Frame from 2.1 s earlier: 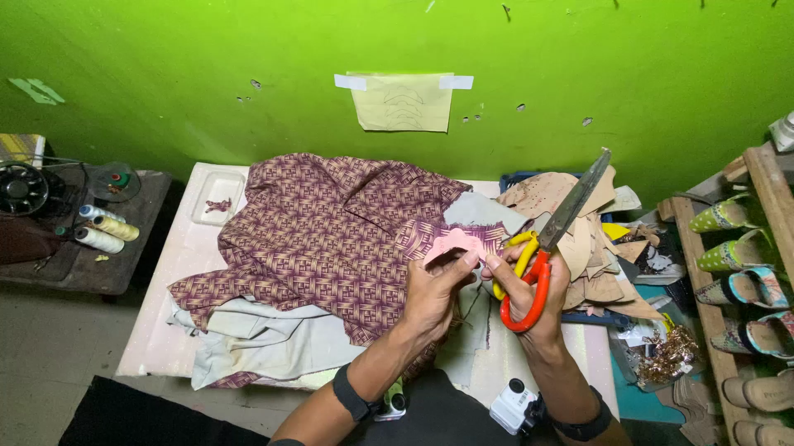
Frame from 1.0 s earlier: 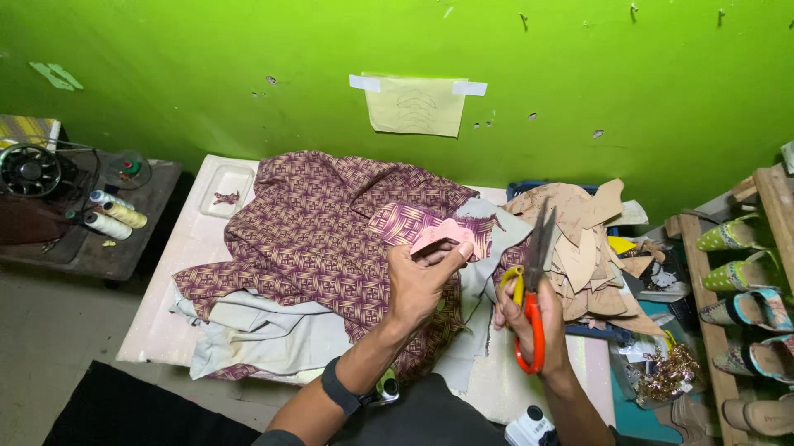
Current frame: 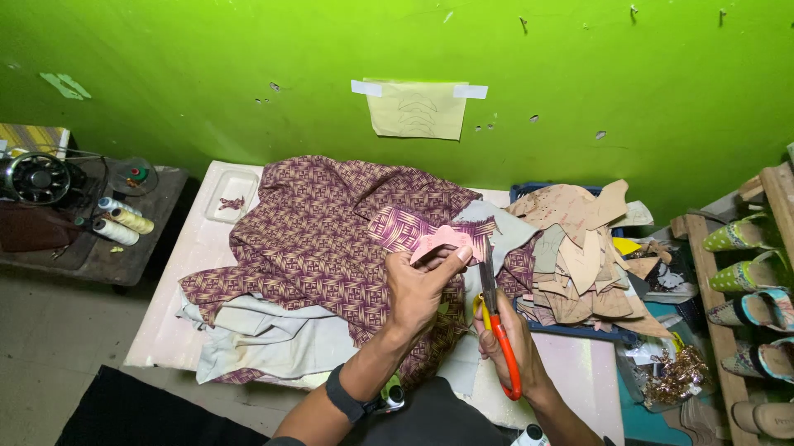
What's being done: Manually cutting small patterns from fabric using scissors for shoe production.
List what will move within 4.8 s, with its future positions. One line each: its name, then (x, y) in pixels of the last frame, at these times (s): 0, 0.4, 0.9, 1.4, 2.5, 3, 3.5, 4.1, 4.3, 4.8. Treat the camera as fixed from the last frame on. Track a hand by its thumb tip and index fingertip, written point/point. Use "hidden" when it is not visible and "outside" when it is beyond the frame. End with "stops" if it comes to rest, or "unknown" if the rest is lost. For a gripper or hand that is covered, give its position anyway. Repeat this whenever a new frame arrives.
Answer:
pink scalloped template: (444, 238) (444, 237) (444, 236) (443, 237) (451, 240) (452, 240) (458, 245) stops
small purple patterned fabric piece: (413, 230) (413, 230) (412, 229) (412, 230) (425, 227) (426, 223) (430, 227) stops
left hand: (464, 253)/(463, 246) (464, 252)/(463, 247) (463, 251)/(465, 246) (463, 253)/(465, 247) (469, 261)/(470, 256) (468, 262)/(469, 257) (475, 267)/(476, 261) stops
right hand: (486, 337)/(479, 316) (477, 327)/(477, 310) (484, 333)/(476, 313) (490, 334)/(473, 316) (489, 342)/(492, 330) (491, 344)/(497, 329) (499, 345)/(499, 332) (497, 338)/(488, 316) (496, 337)/(491, 322) (495, 336)/(487, 313)

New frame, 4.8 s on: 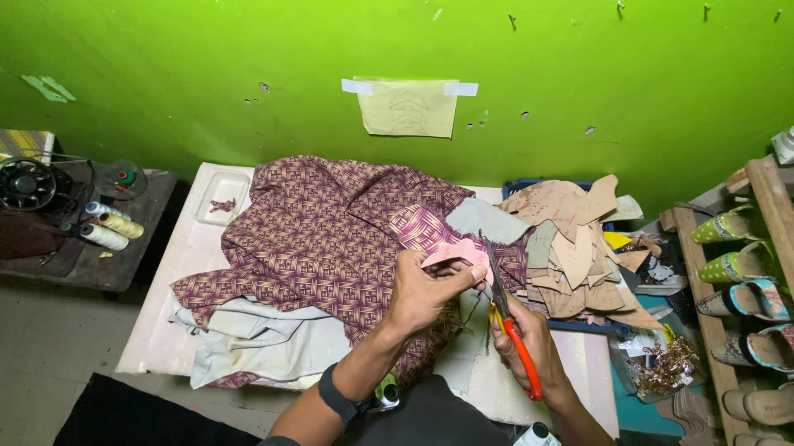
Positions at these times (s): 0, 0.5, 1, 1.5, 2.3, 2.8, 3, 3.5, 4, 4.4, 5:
red and yellow handled scissors: (504, 311) (500, 311) (502, 313) (506, 317) (508, 324) (509, 325) (509, 326) (508, 323) stops
pink scalloped template: (462, 250) (458, 246) (459, 248) (458, 249) (457, 254) (459, 257) (461, 260) (466, 263) (471, 265) stops
small purple patterned fabric piece: (431, 232) (439, 234) (439, 236) (438, 236) (440, 237) (441, 241) (444, 243) (448, 245) (450, 247) stops
left hand: (479, 270)/(481, 263) (470, 261)/(473, 263) (468, 257)/(471, 255) (468, 257)/(472, 254) (467, 263)/(462, 271) (468, 267)/(466, 275) (472, 273)/(473, 280) (476, 275)/(478, 278) (477, 277)/(480, 273) stops
right hand: (494, 338)/(486, 316) (484, 333)/(501, 326) (491, 344)/(493, 322) (496, 341)/(500, 331) (507, 365)/(510, 340) (508, 368)/(509, 342) (511, 369)/(511, 343) (509, 366)/(494, 326) (510, 365)/(481, 307) (514, 357)/(484, 321) (509, 354)/(484, 317)

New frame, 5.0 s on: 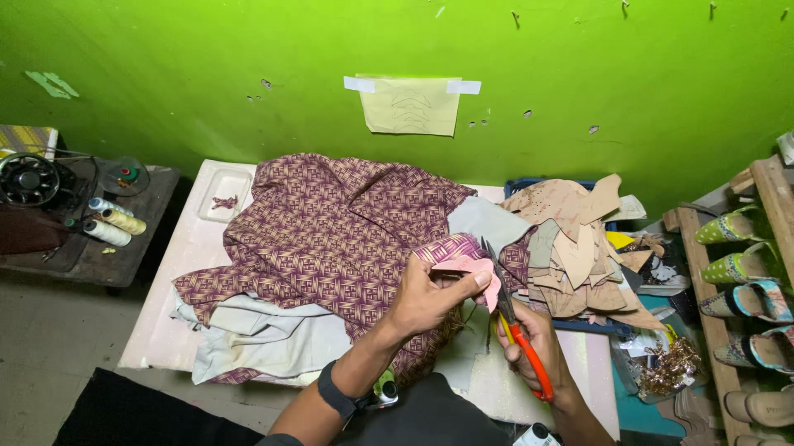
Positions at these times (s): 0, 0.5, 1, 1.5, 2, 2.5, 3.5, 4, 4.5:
red and yellow handled scissors: (510, 317) (553, 291) (550, 293) (554, 286) (529, 324) (510, 325) (516, 325) (518, 329) (516, 332)
pink scalloped template: (478, 266) (480, 293) (485, 304) (488, 287) (475, 258) (487, 266) (487, 263) (484, 266) (483, 270)
small purple patterned fabric piece: (454, 249) (468, 271) (484, 285) (495, 276) (485, 247) (487, 245) (492, 245) (491, 253) (494, 263)
left hand: (482, 276)/(486, 272) (485, 307)/(480, 304) (490, 319)/(486, 311) (488, 293)/(486, 283) (475, 265)/(469, 255) (485, 268)/(475, 253) (482, 268)/(476, 254) (481, 271)/(474, 256) (478, 274)/(472, 252)
right hand: (511, 352)/(485, 315) (516, 322)/(521, 314) (501, 308)/(515, 300) (504, 297)/(524, 289) (520, 358)/(512, 340) (497, 362)/(494, 336) (504, 361)/(504, 336) (509, 374)/(508, 338) (504, 375)/(509, 342)

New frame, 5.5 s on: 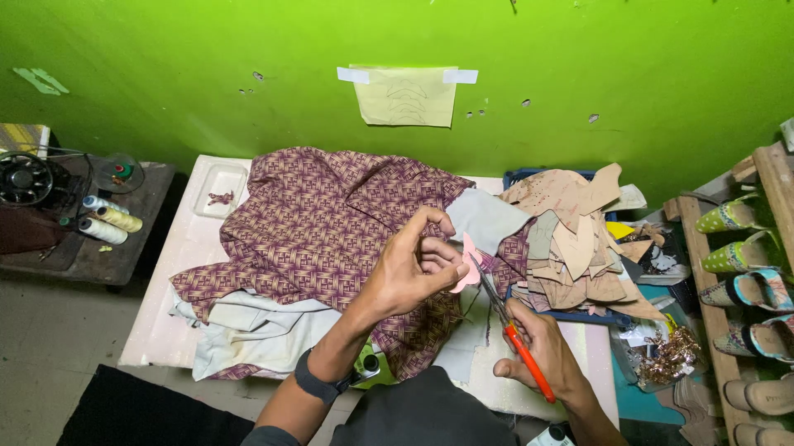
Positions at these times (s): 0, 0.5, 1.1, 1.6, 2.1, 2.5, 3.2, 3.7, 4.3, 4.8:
pink scalloped template: (470, 263) (480, 262) (470, 266) (479, 277) (484, 276) (486, 275) (480, 272) (473, 271) (472, 277) (473, 283)
small purple patterned fabric piece: (483, 259) (488, 255) (480, 255) (490, 263) (484, 248) (485, 243) (485, 245) (487, 259) (486, 265) (487, 272)
left hand: (461, 268)/(448, 235) (471, 269)/(471, 262) (466, 261)/(463, 255) (472, 270)/(469, 264) (479, 269)/(475, 265) (480, 268)/(476, 262) (476, 267)/(474, 261) (469, 271)/(470, 266) (468, 275)/(466, 270) (471, 281)/(471, 274)
right hand: (496, 369)/(517, 334) (499, 364)/(488, 306) (477, 358)/(503, 308) (502, 370)/(483, 301) (499, 368)/(495, 317) (497, 365)/(496, 317) (501, 363)/(500, 321) (502, 367)/(509, 332) stops

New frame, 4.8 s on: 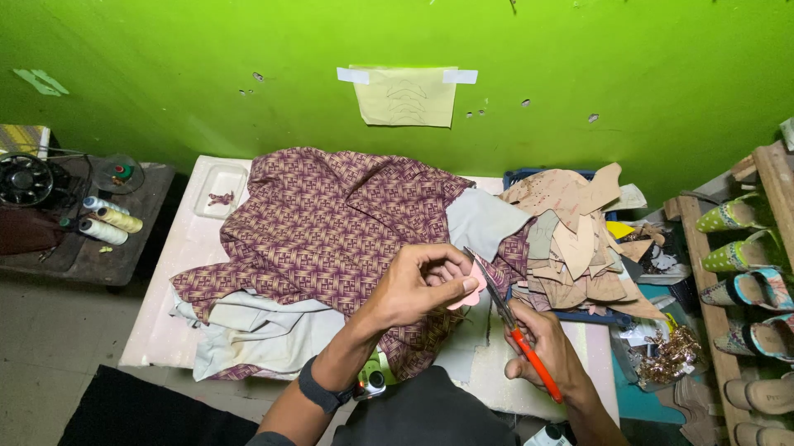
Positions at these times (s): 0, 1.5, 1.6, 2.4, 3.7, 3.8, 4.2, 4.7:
pink scalloped template: (474, 285) (474, 288) (474, 290) (473, 298) (447, 292) (446, 298) (451, 310) (460, 306)
small purple patterned fabric piece: (488, 274) (489, 261) (489, 262) (490, 269) (460, 290) (460, 293) (459, 313) (464, 318)
left hand: (471, 283)/(472, 276) (477, 290)/(480, 249) (472, 292)/(479, 249) (476, 299)/(484, 262) (449, 296)/(448, 286) (447, 302)/(446, 295) (452, 312)/(446, 308) (458, 308)/(458, 300)
right hand: (507, 372)/(514, 335) (506, 360)/(502, 334) (504, 364)/(501, 336) (512, 367)/(490, 332) (503, 338)/(527, 329) (506, 342)/(524, 331) (504, 349)/(525, 342) (502, 360)/(517, 353)

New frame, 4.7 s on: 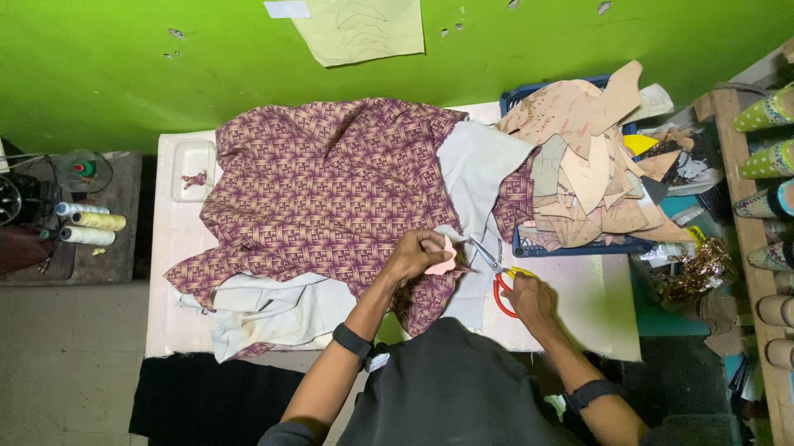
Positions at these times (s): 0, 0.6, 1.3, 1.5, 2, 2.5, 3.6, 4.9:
red and yellow handled scissors: (500, 271) (514, 321) (514, 321) (514, 321) (514, 321) (514, 321) (514, 321) hidden
pink scalloped template: (444, 260) (455, 270) (456, 278) (482, 288) (508, 319) hidden (422, 284) hidden
small purple patterned fabric piece: (455, 265) (457, 260) (445, 262) (435, 248) (454, 276) (454, 306) (254, 293) (173, 237)
left hand: (447, 256)/(446, 247) (458, 264)/(452, 259) (448, 247)/(449, 250) (437, 236)/(436, 240) (458, 268)/(457, 271) (464, 301)/(457, 301) (229, 300)/(228, 287) (153, 236)/(158, 235)
right hand: (504, 293)/(518, 284) (462, 267)/(465, 244) (473, 282)/(472, 274) (483, 289)/(482, 283) (516, 302)/(514, 294) (462, 314)/(462, 289) (281, 280)/(283, 278) (182, 230)/(184, 227)

